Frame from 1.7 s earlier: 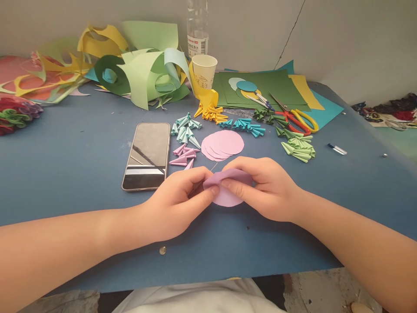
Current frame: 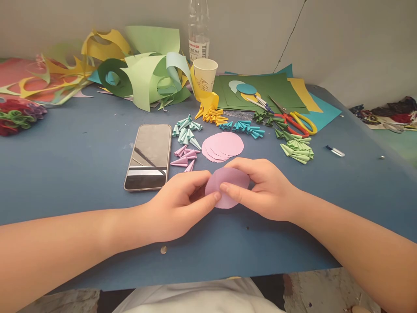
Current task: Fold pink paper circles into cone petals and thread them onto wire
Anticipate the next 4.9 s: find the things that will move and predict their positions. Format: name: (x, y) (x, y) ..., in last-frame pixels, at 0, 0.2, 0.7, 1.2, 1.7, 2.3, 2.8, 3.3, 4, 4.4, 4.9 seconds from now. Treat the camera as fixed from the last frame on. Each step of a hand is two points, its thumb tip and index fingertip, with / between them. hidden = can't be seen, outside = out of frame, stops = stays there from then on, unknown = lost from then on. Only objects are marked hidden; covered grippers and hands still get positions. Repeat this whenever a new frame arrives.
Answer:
pink paper circle: (227, 187) (227, 187) (227, 188) (227, 190) (227, 190) (225, 192) (225, 190) (225, 193) (226, 187) (227, 176) (230, 179)
left hand: (221, 193)/(215, 204) (221, 194)/(214, 206) (221, 195)/(215, 207) (222, 198)/(216, 208) (221, 199)/(217, 209) (221, 199)/(219, 207) (222, 197)/(216, 204) (220, 186)/(217, 194) (219, 180)/(213, 189) (216, 176)/(208, 183) (219, 182)/(204, 186)
right hand: (223, 188)/(223, 187) (223, 188)/(224, 188) (224, 188)/(228, 191) (224, 189)/(226, 192) (224, 188)/(225, 192) (223, 194)/(220, 199) (224, 188)/(232, 197) (224, 185)/(230, 192) (225, 174)/(227, 181) (223, 184)/(221, 168) (226, 176)/(224, 169)

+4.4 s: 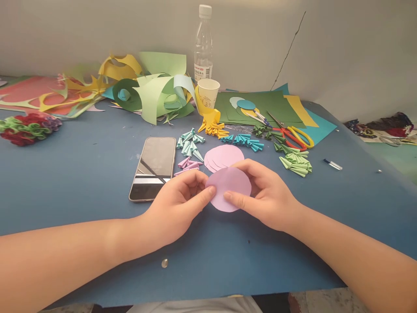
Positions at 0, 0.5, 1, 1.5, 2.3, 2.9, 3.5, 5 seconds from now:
left hand: (219, 188)/(210, 194) (221, 195)/(207, 198) (216, 187)/(216, 189) (212, 182)/(208, 184) (220, 194)/(211, 185) (224, 196)/(217, 186) (225, 197)/(222, 185) (224, 199)/(216, 186)
right hand: (226, 197)/(224, 181) (229, 188)/(226, 182) (226, 191)/(223, 179) (224, 233)/(221, 200) (224, 185)/(240, 197) (221, 191)/(227, 171) (222, 189)/(228, 171) (219, 190)/(223, 199)

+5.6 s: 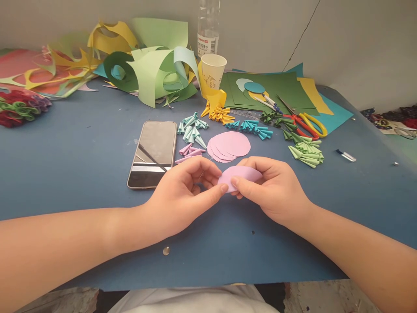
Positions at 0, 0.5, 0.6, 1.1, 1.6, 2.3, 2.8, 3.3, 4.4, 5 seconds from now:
pink paper circle: (238, 177) (237, 178) (237, 178) (238, 180) (236, 180) (232, 176) (232, 176) (223, 162) (228, 165) (236, 169)
left hand: (231, 188)/(222, 181) (232, 193)/(221, 181) (232, 193)/(220, 181) (228, 186)/(220, 175) (227, 182)/(224, 177) (224, 182)/(220, 170) (222, 183)/(226, 163) (217, 171)/(216, 152) (221, 173)/(219, 152) (227, 179)/(220, 161)

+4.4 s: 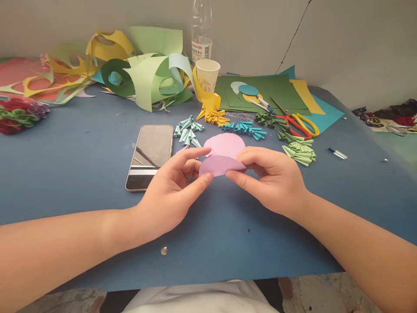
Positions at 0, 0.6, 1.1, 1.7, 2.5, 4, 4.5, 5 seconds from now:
pink paper circle: (222, 165) (229, 169) (249, 146) (215, 150) (217, 149) (221, 154) (214, 159) (214, 159)
left hand: (215, 173)/(213, 153) (220, 178)/(213, 162) (267, 175)/(239, 170) (218, 150)/(213, 161) (225, 164)/(225, 160) (217, 160)/(226, 160) (222, 168)/(222, 173) (215, 153)/(209, 149)
right hand: (230, 174)/(235, 177) (238, 180)/(240, 179) (266, 157)/(267, 161) (210, 171)/(223, 140) (219, 170)/(227, 141) (216, 166)/(216, 160) (222, 166)/(215, 165) (216, 173)/(213, 176)

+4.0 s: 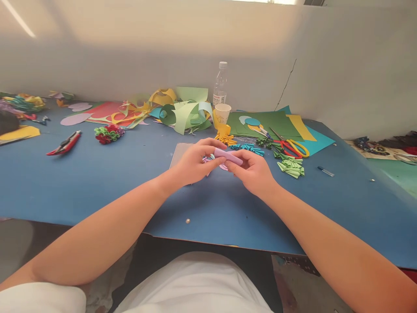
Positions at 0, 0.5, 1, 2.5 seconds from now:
pink paper circle: (227, 156) (224, 157) (224, 157) (227, 169)
left hand: (225, 158)/(230, 160) (227, 160)/(227, 164) (224, 153)/(221, 153) (229, 164)/(232, 159)

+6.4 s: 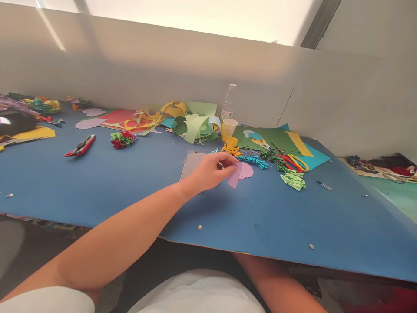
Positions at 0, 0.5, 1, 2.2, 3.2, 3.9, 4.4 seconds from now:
left hand: (236, 168)/(239, 167) (237, 168)/(238, 167) (236, 167)/(238, 163) (243, 173)/(243, 168) (243, 174)/(243, 165) (243, 175)/(245, 160) (245, 173)/(243, 168)

